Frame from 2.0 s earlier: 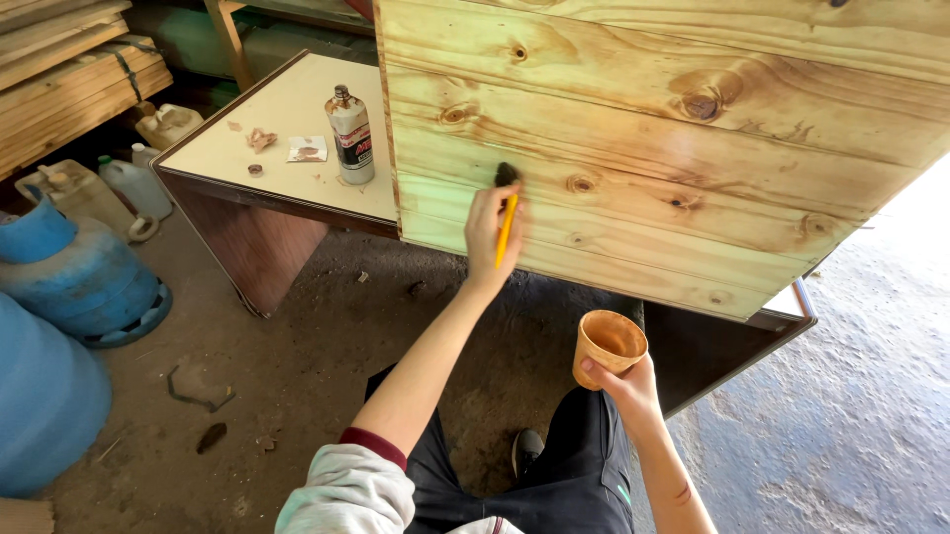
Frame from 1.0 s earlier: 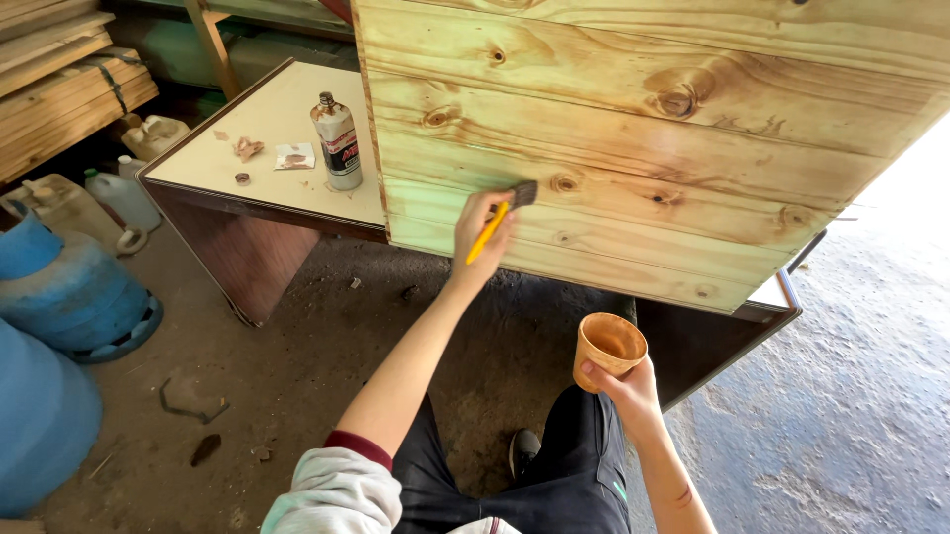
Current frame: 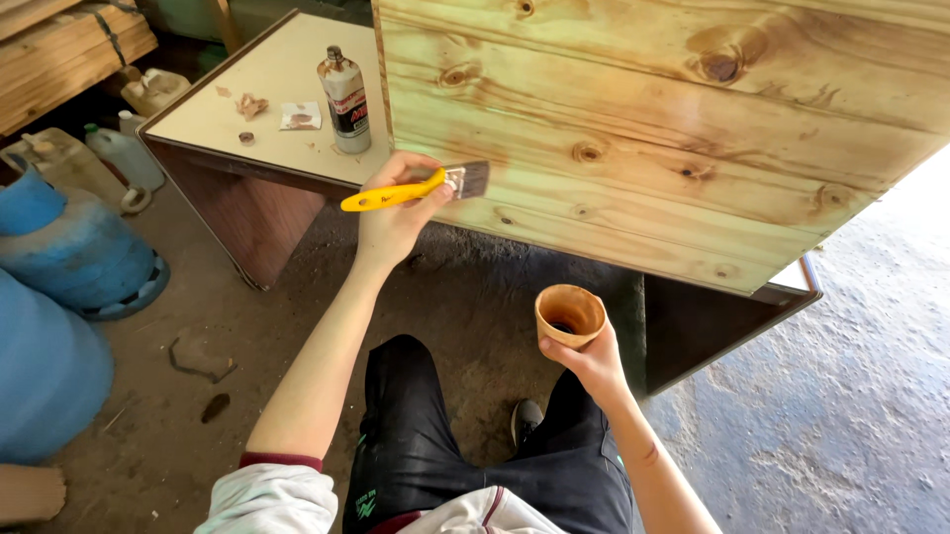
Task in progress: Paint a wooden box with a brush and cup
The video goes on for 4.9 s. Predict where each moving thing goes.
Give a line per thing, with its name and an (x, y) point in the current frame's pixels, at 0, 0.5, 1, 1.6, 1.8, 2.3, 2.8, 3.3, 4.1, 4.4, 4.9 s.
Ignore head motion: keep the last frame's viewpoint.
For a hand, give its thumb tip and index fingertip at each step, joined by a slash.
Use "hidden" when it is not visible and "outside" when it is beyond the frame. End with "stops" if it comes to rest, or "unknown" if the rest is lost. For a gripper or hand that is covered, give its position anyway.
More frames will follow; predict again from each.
yellow-handled paintbrush: (417, 188) (461, 260) (507, 319) (519, 340) (513, 329) (510, 320) (485, 291) (459, 245) (399, 195) (434, 199) (490, 212)
orange cup of varnish: (570, 319) (531, 326) (518, 353) (523, 355) (522, 350) (520, 344) (548, 326) (565, 320) (558, 330) (564, 336) (573, 335)
left hand: (455, 188)/(441, 167) (495, 275)/(493, 251) (521, 341)/(516, 327) (521, 358)/(511, 346) (524, 346)/(520, 333) (517, 327)/(523, 314) (513, 303)/(512, 275) (479, 241)/(475, 221) (406, 184)/(398, 171) (436, 188)/(431, 181) (498, 203)/(498, 192)
right hand: (536, 345)/(564, 299) (504, 354)/(529, 303) (492, 384)/(514, 322) (493, 387)/(515, 326) (492, 383)/(516, 324) (493, 372)/(518, 315) (516, 351)/(544, 300) (532, 346)/(562, 298) (526, 357)/(554, 309) (531, 363)/(560, 315) (539, 360)/(569, 313)

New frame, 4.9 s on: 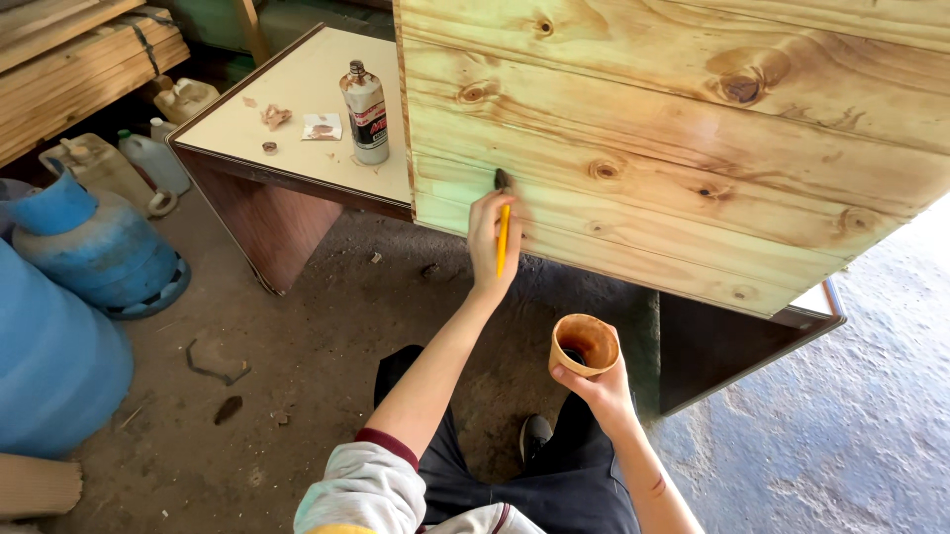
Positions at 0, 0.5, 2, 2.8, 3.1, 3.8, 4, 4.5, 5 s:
yellow-handled paintbrush: (503, 221) (517, 215) (381, 200) (494, 215) (521, 225) (525, 221) (496, 215) (413, 207) (411, 218)
orange cup of varnish: (583, 347) (599, 344) (600, 325) (600, 330) (603, 330) (612, 331) (610, 332) (602, 333) (598, 335)
left hand: (512, 212)/(512, 201) (536, 213)/(534, 192) (392, 190)/(382, 172) (505, 205)/(500, 188) (534, 216)/(532, 198) (541, 218)/(540, 199) (508, 211)/(506, 194) (424, 201)/(412, 186) (421, 210)/(411, 197)
right hand: (549, 371)/(580, 325) (562, 365)/(596, 321) (563, 348)/(599, 303) (563, 352)/(598, 309) (567, 353)/(602, 308) (574, 352)/(610, 310) (571, 353)/(607, 311) (566, 355)/(600, 313) (563, 357)/(596, 314)

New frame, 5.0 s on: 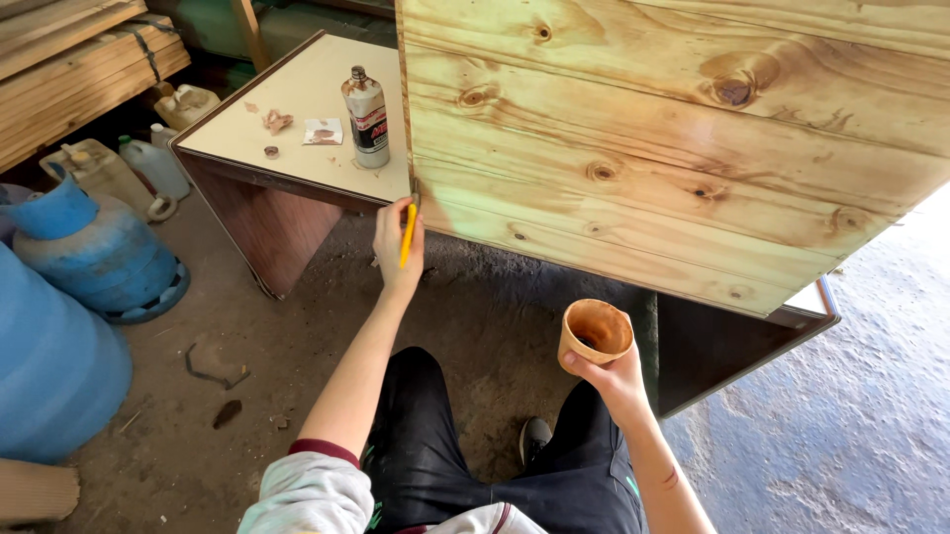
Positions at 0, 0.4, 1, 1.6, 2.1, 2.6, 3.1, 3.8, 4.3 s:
yellow-handled paintbrush: (410, 221) (459, 230) (538, 241) (508, 230) (429, 214) (389, 215) (448, 225) (534, 243) (497, 225)
left hand: (420, 213)/(411, 200) (470, 222)/(465, 209) (553, 236)/(550, 221) (519, 225)/(519, 210) (438, 208)/(434, 194) (401, 205)/(392, 192) (459, 215)/(458, 201) (550, 236)/(548, 220) (511, 220)/(509, 205)

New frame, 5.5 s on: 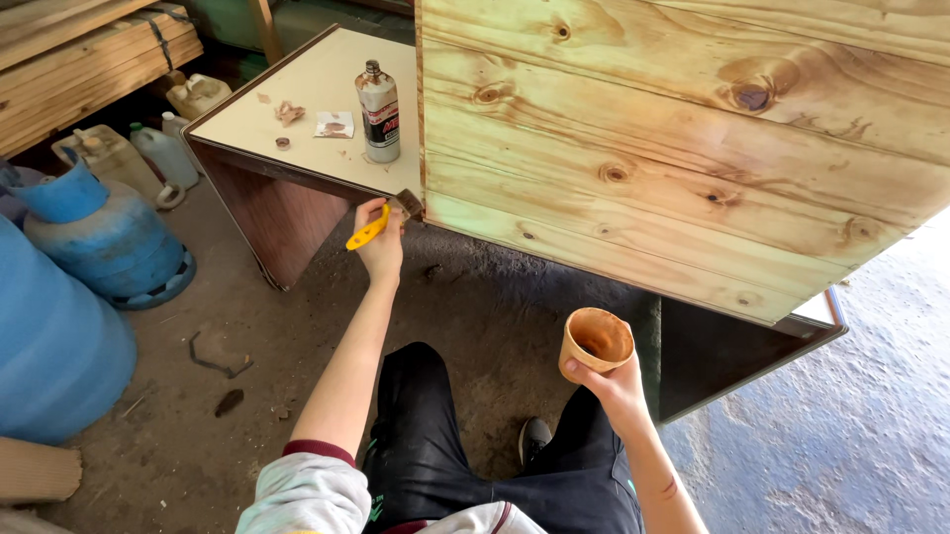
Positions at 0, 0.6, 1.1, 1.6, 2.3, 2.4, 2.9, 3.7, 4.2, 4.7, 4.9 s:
yellow-handled paintbrush: (383, 221) (376, 168) (361, 116) (374, 170) (377, 195) (375, 185) (364, 157) (368, 199) (479, 224) (545, 293) (556, 295)
orange cup of varnish: (597, 344) (596, 342) (593, 340) (590, 342) (585, 345) (586, 345) (586, 345) (580, 342) (558, 332) stops
left hand: (396, 207)/(384, 201) (392, 152)/(385, 154) (368, 101)/(366, 98) (383, 155)/(378, 158) (391, 183)/(385, 183) (389, 171)/(383, 171) (371, 141)/(367, 141) (387, 187)/(376, 178) (510, 234)/(506, 209) (558, 314)/(564, 299) (572, 320)/(553, 307)
right hand: (564, 365)/(594, 324) (564, 363)/(596, 319) (563, 360)/(588, 318) (557, 365)/(588, 320) (552, 368)/(581, 323) (552, 367)/(581, 323) (551, 368)/(581, 323) (547, 366)/(577, 319) (527, 360)/(558, 309) stops

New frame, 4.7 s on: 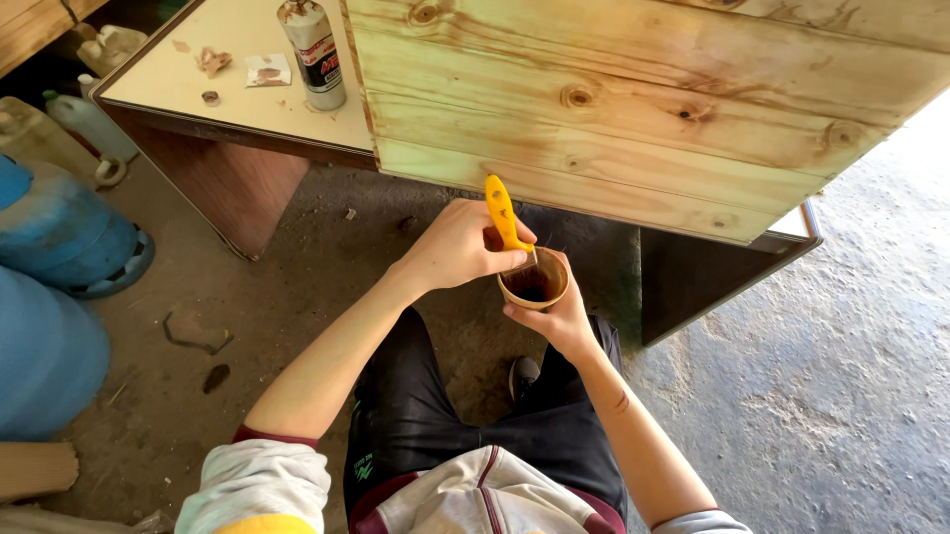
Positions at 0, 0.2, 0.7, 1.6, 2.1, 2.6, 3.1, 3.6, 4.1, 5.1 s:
yellow-handled paintbrush: (511, 237) (523, 239) (531, 243) (519, 222) (508, 226) (494, 216) (447, 223) (388, 200) (396, 188) (497, 214)
orange cup of varnish: (533, 279) (534, 276) (535, 272) (533, 264) (539, 262) (541, 258) (549, 257) (557, 269) (553, 276) (564, 279)
left hand: (526, 258)/(531, 243) (541, 264)/(521, 252) (547, 268)/(512, 262) (528, 232)/(531, 216) (526, 239)/(531, 224) (513, 226)/(516, 200) (467, 226)/(463, 201) (403, 191)/(393, 172) (402, 180)/(405, 167) (509, 209)/(516, 206)
right hand: (503, 312)/(531, 252) (503, 307)/(532, 247) (499, 303)/(528, 243) (500, 294)/(528, 242) (505, 287)/(533, 235) (507, 284)/(536, 235) (512, 283)/(542, 236) (523, 295)/(551, 254) (521, 304)/(547, 258) (531, 305)/(559, 257)

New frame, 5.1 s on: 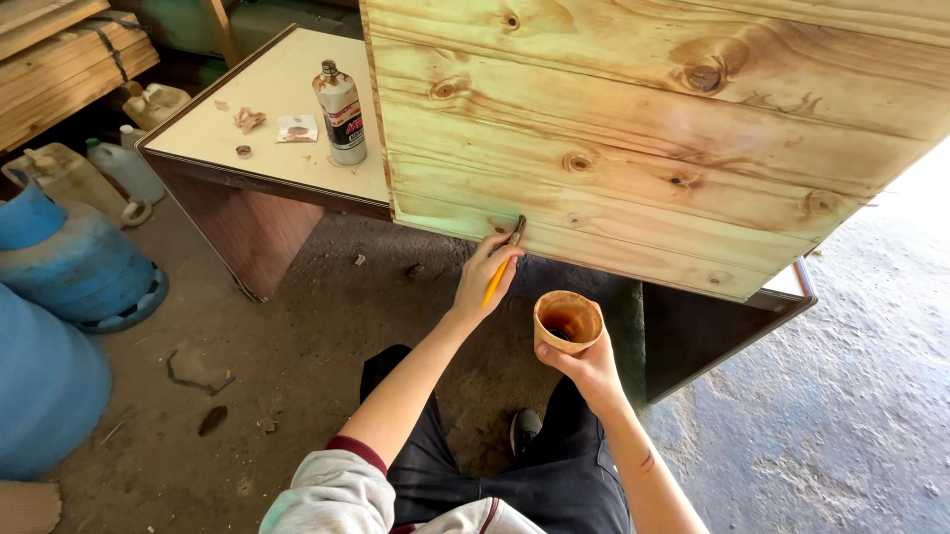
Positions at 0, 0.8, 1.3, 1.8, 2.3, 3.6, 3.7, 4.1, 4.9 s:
yellow-handled paintbrush: (503, 261) (486, 248) (446, 242) (405, 247) (427, 236) (503, 262) (509, 265) (492, 251) (419, 236)
left hand: (515, 257)/(522, 255) (492, 243)/(502, 234) (454, 236)/(461, 225) (412, 238)/(417, 229) (434, 231)/(437, 221) (515, 258)/(520, 251) (521, 261)/(527, 254) (501, 249)/(508, 242) (425, 234)/(429, 224)

